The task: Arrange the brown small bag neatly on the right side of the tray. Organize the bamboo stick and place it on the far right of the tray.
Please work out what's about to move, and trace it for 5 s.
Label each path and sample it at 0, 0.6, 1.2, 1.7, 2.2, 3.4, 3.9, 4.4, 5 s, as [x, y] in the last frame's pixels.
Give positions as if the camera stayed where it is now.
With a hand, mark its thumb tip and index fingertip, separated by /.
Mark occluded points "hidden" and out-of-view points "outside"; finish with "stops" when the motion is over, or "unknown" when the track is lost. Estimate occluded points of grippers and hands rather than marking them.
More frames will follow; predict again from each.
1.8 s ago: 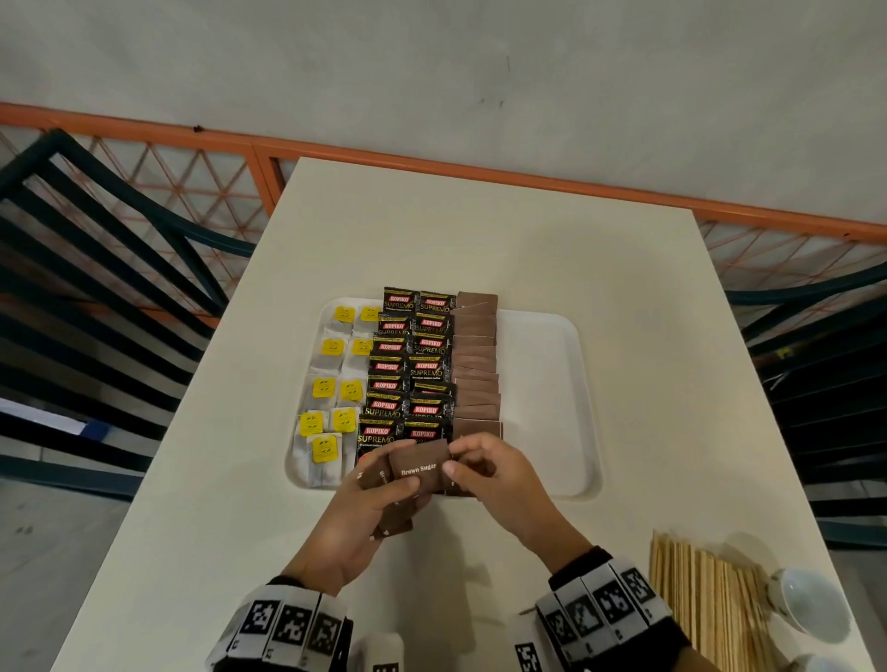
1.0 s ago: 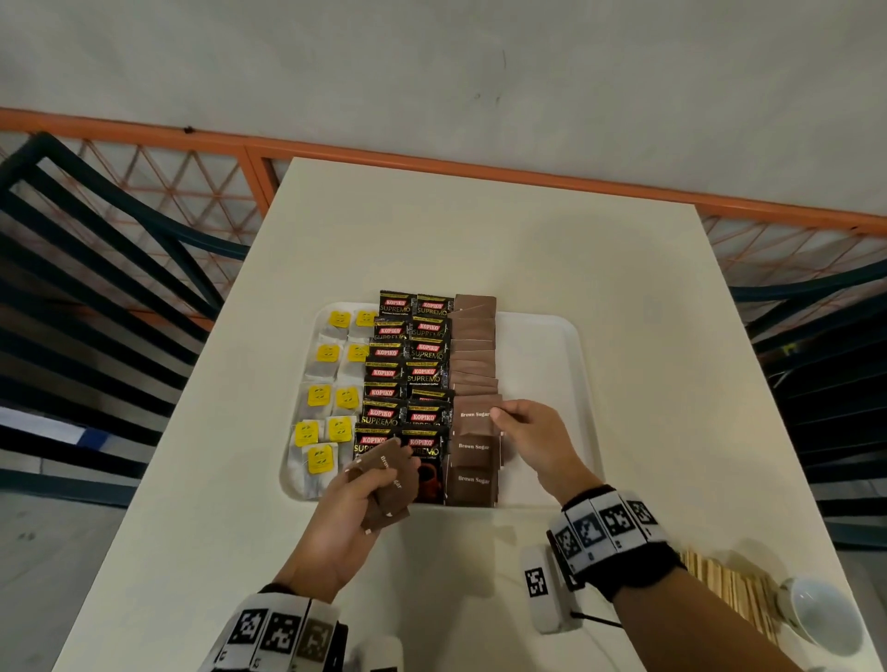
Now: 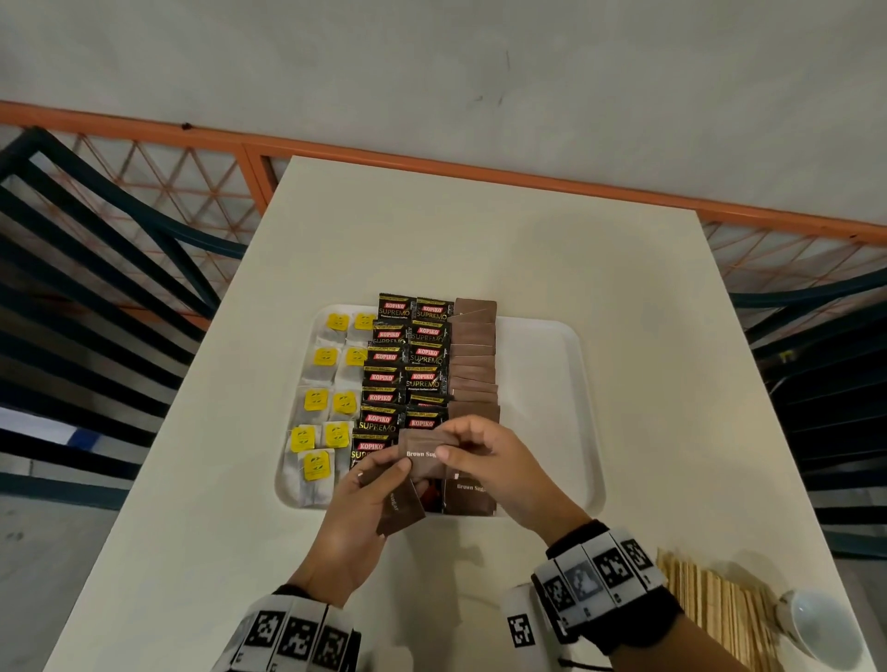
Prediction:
brown sugar packet: [425, 453] [469, 394] stops
brown sugar packet: [399, 504] [397, 479] [419, 448] [472, 382] hidden [474, 374] stops
bundle of bamboo sticks: [721, 612] [721, 612] [721, 612] [721, 612] hidden hidden hidden hidden outside
left hand: [407, 463]/[408, 449] [384, 446]/[399, 418] [400, 445]/[397, 428] [322, 476]/[337, 467] unknown
right hand: [437, 450]/[432, 434] [479, 386]/[492, 371] [442, 416]/[438, 417] [484, 381]/[482, 375] unknown

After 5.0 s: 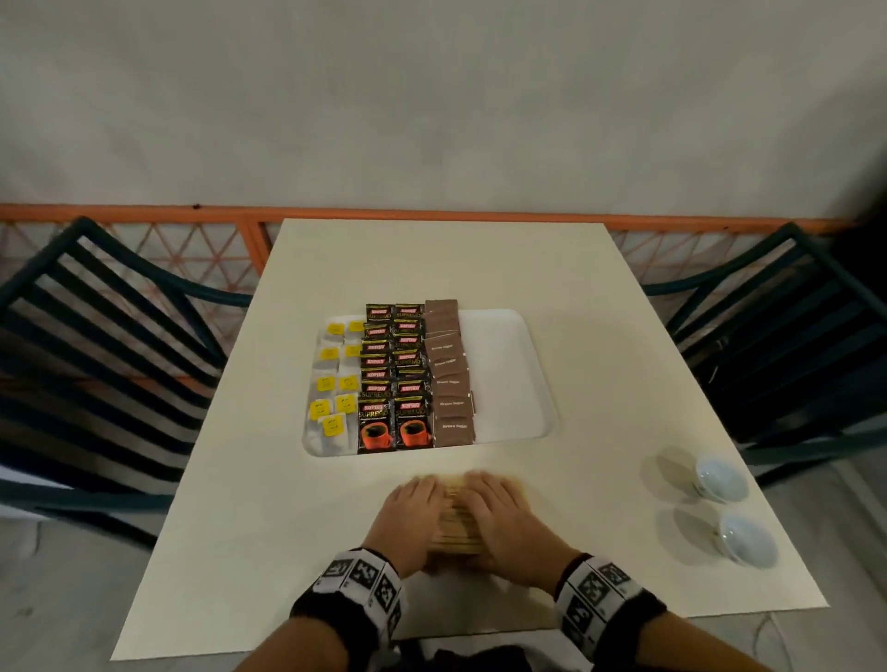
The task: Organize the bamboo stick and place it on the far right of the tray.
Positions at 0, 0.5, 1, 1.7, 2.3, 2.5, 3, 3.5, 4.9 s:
bundle of bamboo sticks: [457, 515] [471, 501] [483, 498] [486, 498] [510, 459] [521, 445] [551, 398] [571, 339] [528, 425]
left hand: [440, 552]/[444, 471] [442, 516]/[447, 494] [455, 527]/[467, 480] [451, 524]/[467, 482] [447, 521]/[450, 510] [452, 518]/[448, 513] [464, 467]/[462, 467] [487, 411]/[487, 409] [503, 435]/[509, 420]
right hand: [455, 557]/[453, 485] [472, 521]/[462, 495] [474, 525]/[467, 497] [463, 524]/[460, 493] [482, 500]/[479, 467] [497, 485]/[499, 465] [490, 421]/[492, 411] [487, 368]/[493, 357] [457, 447]/[445, 439]

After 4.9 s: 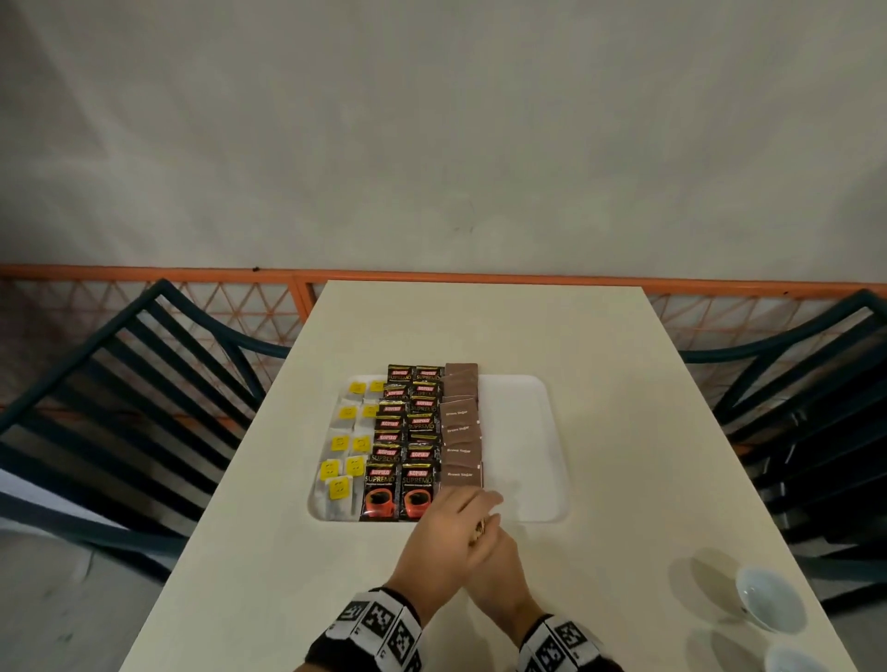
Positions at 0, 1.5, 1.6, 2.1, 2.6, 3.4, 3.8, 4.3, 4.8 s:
bundle of bamboo sticks: [478, 531] hidden hidden [502, 524] [473, 473] [513, 537] [522, 489] [520, 449] [523, 443]
left hand: [497, 521]/[506, 504] [496, 493]/[498, 481] [488, 496]/[489, 483] [407, 445]/[425, 453] [444, 475]/[479, 474] [543, 492]/[529, 481] [538, 444]/[530, 443] [503, 427]/[515, 429] [505, 426]/[517, 423]
right hand: [446, 529]/[442, 517] [452, 521]/[453, 498] [444, 527]/[446, 505] [469, 517]/[475, 511] [424, 474]/[438, 462] [471, 529]/[482, 502] [508, 482]/[501, 469] [503, 434]/[499, 436] [517, 432]/[530, 431]

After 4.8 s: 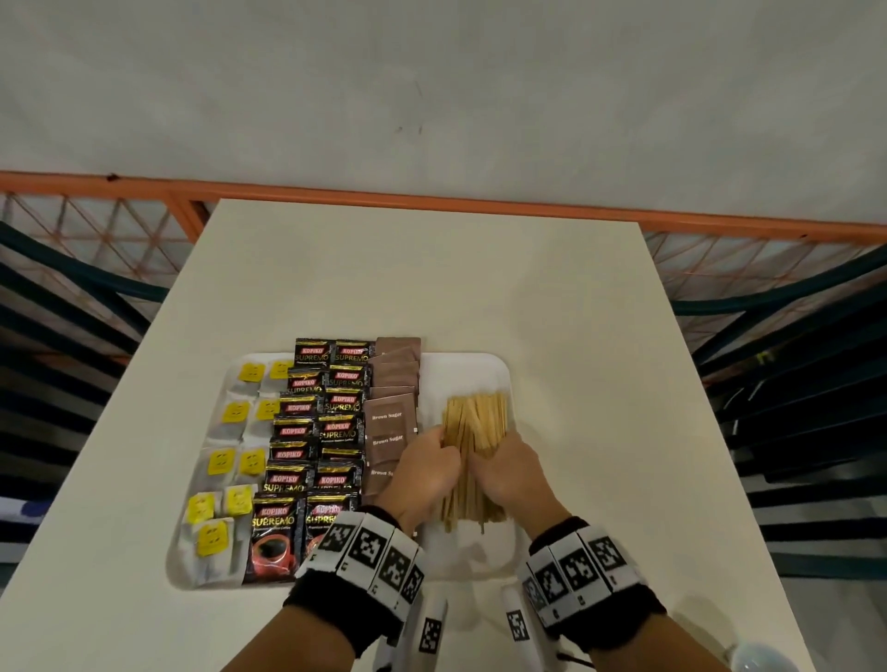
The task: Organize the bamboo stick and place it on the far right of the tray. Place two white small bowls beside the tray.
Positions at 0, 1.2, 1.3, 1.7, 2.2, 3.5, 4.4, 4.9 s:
bundle of bamboo sticks: [474, 457] [472, 460] [471, 460] [470, 456] [469, 457] [436, 322] stops
white tray of packets: [352, 464] [352, 464] [352, 464] [352, 464] [352, 464] [357, 462] [350, 331] [348, 313]
left hand: [449, 446]/[467, 435] [487, 508]/[487, 489] [482, 499]/[487, 487] [476, 557]/[502, 504] [467, 515]/[486, 476] [191, 591]/[186, 555] [207, 411]/[208, 391] [212, 396]/[212, 380]
right hand: [467, 445]/[485, 436] [485, 387]/[474, 377] [496, 376]/[485, 365] [496, 447]/[505, 446] [509, 433]/[514, 440] [496, 575]/[511, 543] [457, 417]/[476, 399] [450, 400]/[472, 380]

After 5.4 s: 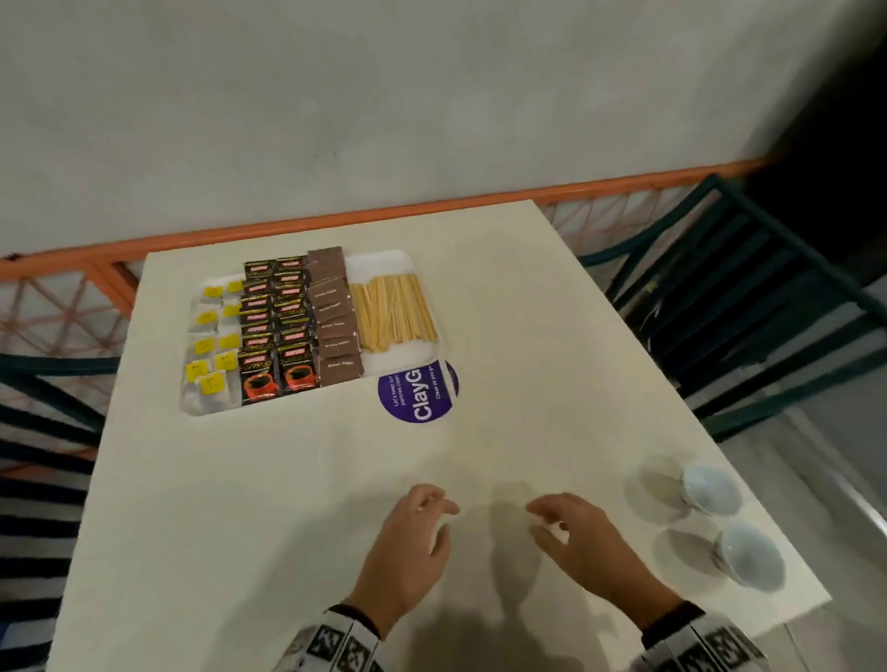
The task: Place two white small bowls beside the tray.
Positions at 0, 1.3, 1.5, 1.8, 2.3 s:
small white bowl: [711, 490] [593, 447] [529, 406] [482, 366] [451, 333]
small white bowl: [750, 557] [736, 442] [639, 370] [528, 302] [454, 275]
left hand: [444, 520]/[458, 502] [641, 457]/[615, 399] [572, 417]/[542, 358] [516, 369]/[481, 315] [477, 323]/[434, 291]
right hand: [524, 524]/[517, 504] [722, 473]/[710, 406] [633, 405]/[623, 349] [525, 324]/[523, 279] [452, 296]/[447, 252]

